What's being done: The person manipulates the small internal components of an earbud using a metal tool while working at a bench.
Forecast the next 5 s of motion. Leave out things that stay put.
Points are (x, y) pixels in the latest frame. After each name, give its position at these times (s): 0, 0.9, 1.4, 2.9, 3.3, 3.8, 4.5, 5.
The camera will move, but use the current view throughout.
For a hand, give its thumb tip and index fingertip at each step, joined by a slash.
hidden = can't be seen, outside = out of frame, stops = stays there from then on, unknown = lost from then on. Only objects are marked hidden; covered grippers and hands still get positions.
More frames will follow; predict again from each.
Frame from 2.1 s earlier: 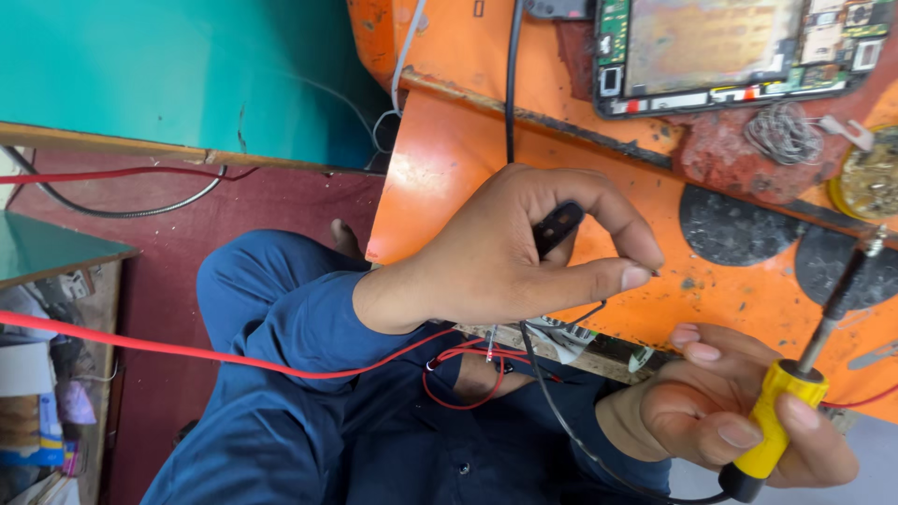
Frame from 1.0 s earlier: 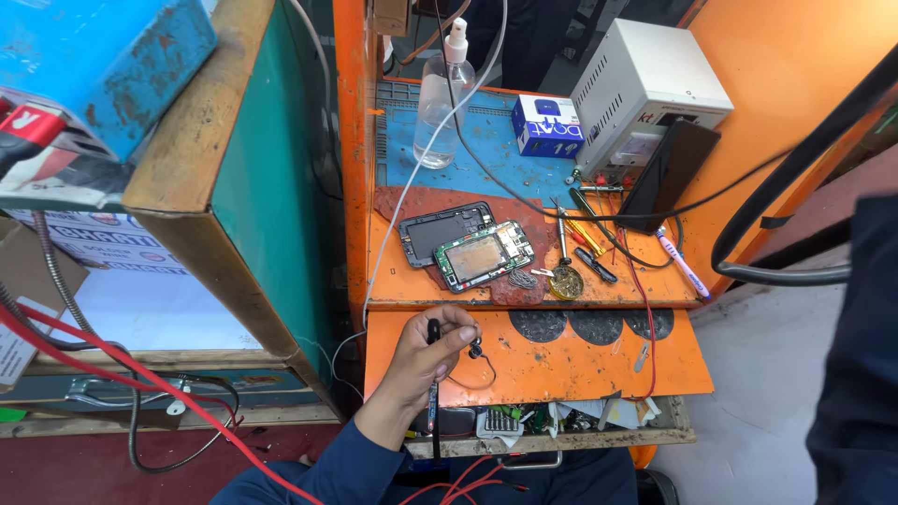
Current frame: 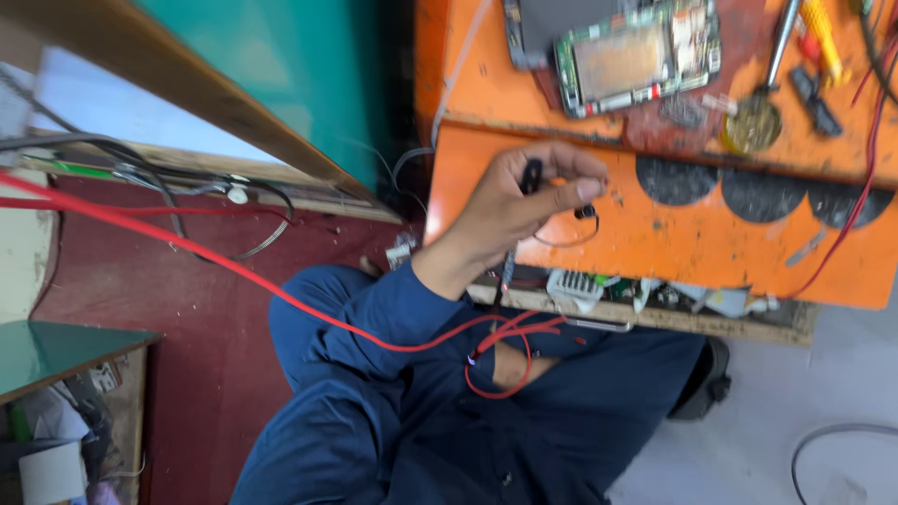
black wired earbud with neckband: (585, 210) (558, 200) (561, 246) (565, 224) (555, 216) stops
left hand: (583, 190)/(592, 174) (558, 178)/(563, 153) (563, 225)/(579, 198) (574, 212)/(571, 188) (568, 196)/(565, 174) stops
right hand: (780, 400)/(806, 349) (498, 337)/(504, 327) (600, 256)/(609, 232) (601, 230)/(617, 216) (622, 293)/(631, 280) (608, 304)/(615, 294) (601, 313)/(608, 301) (593, 316)/(599, 302)

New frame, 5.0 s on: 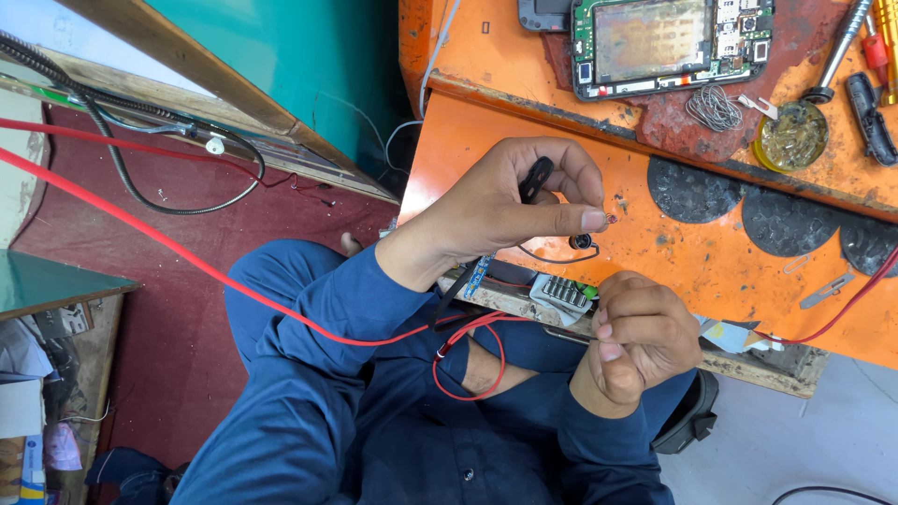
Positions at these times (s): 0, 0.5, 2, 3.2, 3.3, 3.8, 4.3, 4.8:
black wired earbud with neckband: (579, 241) (580, 243) (614, 283) (639, 288) (629, 298) (630, 278) stops
left hand: (594, 225)/(590, 207) (595, 228)/(591, 207) (606, 278)/(603, 246) (614, 304)/(634, 279) (608, 312)/(627, 290) (619, 292)/(643, 269) (621, 291)/(649, 274) (617, 296)/(637, 271)
right hand: (603, 340)/(608, 328) (596, 343)/(602, 331) (595, 294)/(639, 276) (671, 312)/(708, 264) (644, 304)/(668, 268) (621, 308)/(640, 303) (643, 318)/(642, 306) (640, 303)/(654, 300)

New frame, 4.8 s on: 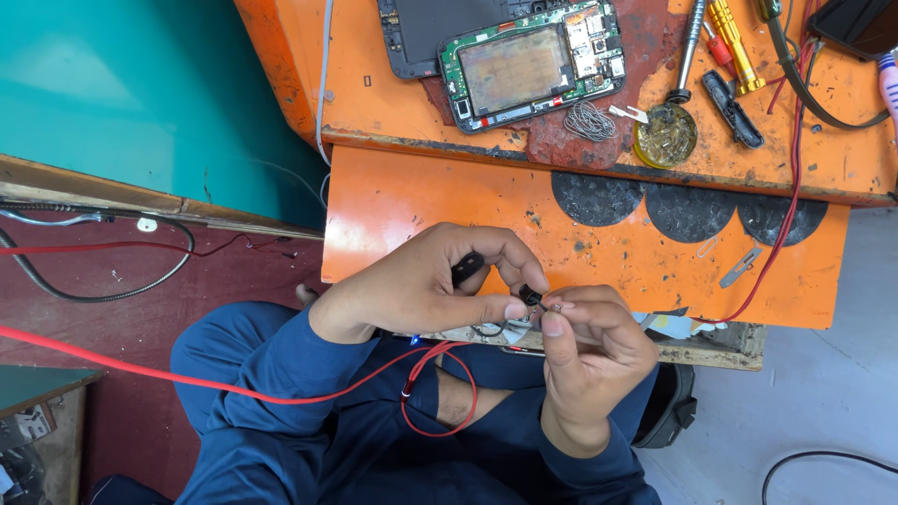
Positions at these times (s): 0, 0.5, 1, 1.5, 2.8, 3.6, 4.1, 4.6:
black wired earbud with neckband: (530, 296) (529, 296) (522, 287) (526, 285) (519, 311) (496, 285) (504, 279) (504, 271)
left hand: (515, 317)/(533, 289) (515, 316)/(530, 286) (515, 308)/(527, 280) (516, 304)/(529, 278) (513, 299)/(528, 286) (495, 272)/(497, 263) (499, 261)/(506, 247) (504, 267)/(511, 250)
right hand: (549, 315)/(561, 311) (539, 319)/(560, 319) (519, 307)/(542, 310) (534, 302)/(554, 300) (537, 298)/(546, 293) (811, 357)/(837, 364) (684, 343)/(673, 317) (658, 360)/(658, 339)

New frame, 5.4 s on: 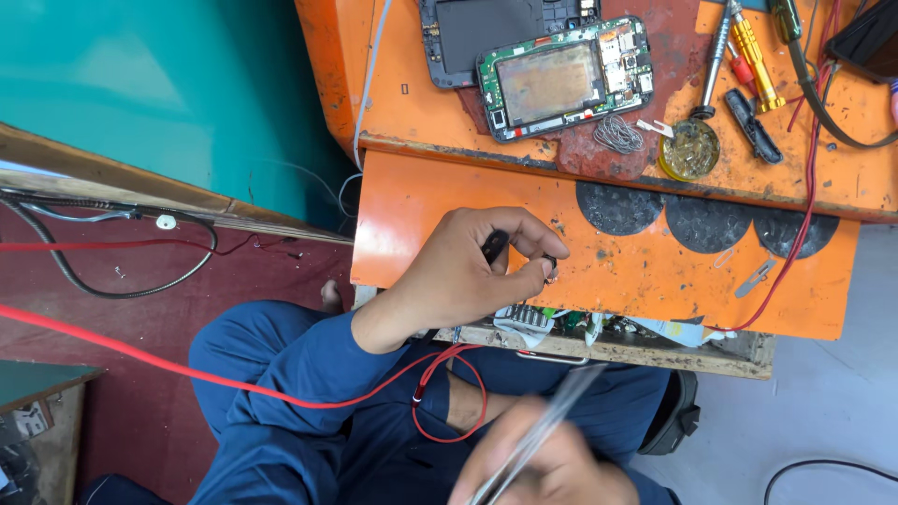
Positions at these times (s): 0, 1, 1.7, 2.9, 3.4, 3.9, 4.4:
black wired earbud with neckband: (549, 264) (560, 260) (562, 259) (565, 254) stops
long metal tweezers: (533, 438) (649, 365) (628, 361) (637, 355) (645, 346) stops
left hand: (545, 274)/(556, 258) (555, 272)/(564, 253) (558, 272)/(569, 251) (556, 269)/(573, 243) stops
right hand: (510, 483)/(506, 449) (593, 302)/(630, 315) (581, 288)/(611, 303) (585, 291)/(616, 302) (593, 293)/(626, 304) stops

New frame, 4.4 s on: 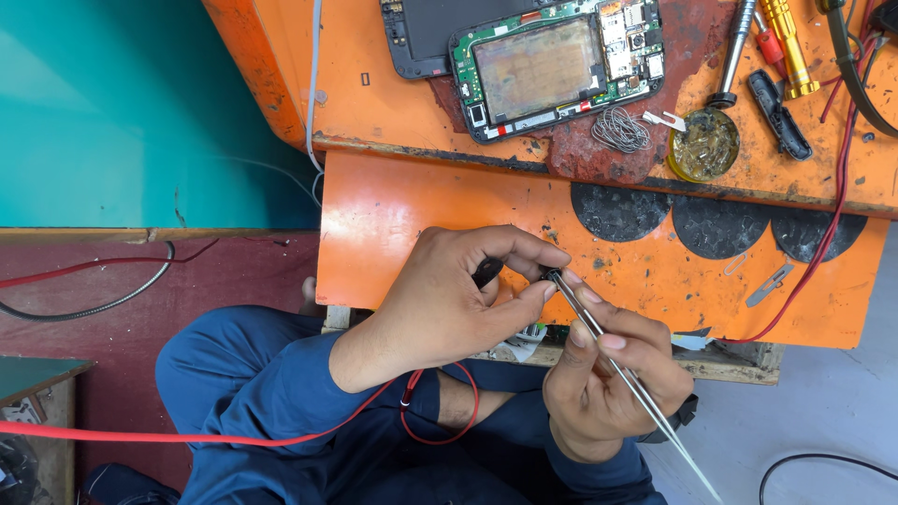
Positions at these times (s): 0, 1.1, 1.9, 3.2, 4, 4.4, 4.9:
long metal tweezers: (638, 389) (637, 389) (633, 387) (635, 382) (649, 362) (640, 370) (632, 376)
right hand: (583, 321)/(624, 339) (573, 313)/(611, 325) (569, 316)/(601, 325) (569, 312)/(605, 321) (571, 299)/(610, 306) (569, 297)/(606, 307) (567, 299)/(603, 311)

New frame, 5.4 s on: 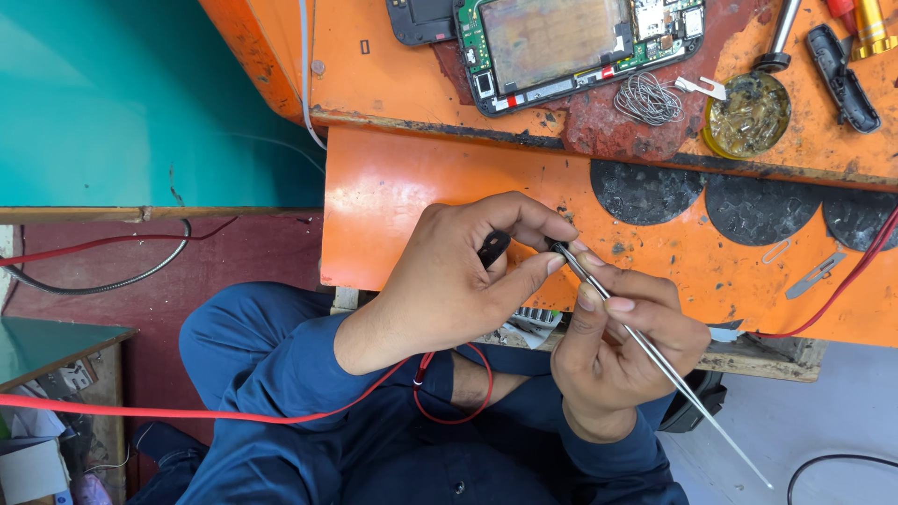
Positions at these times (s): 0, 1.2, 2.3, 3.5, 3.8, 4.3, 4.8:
long metal tweezers: (662, 363) (653, 363) (652, 371) (654, 371) (639, 378) (658, 365) (610, 357)
right hand: (590, 287)/(632, 299) (581, 284)/(623, 294) (580, 293)/(618, 300) (581, 293)/(620, 303) (577, 294)/(613, 305) (583, 288)/(624, 295) (558, 273)/(593, 290)

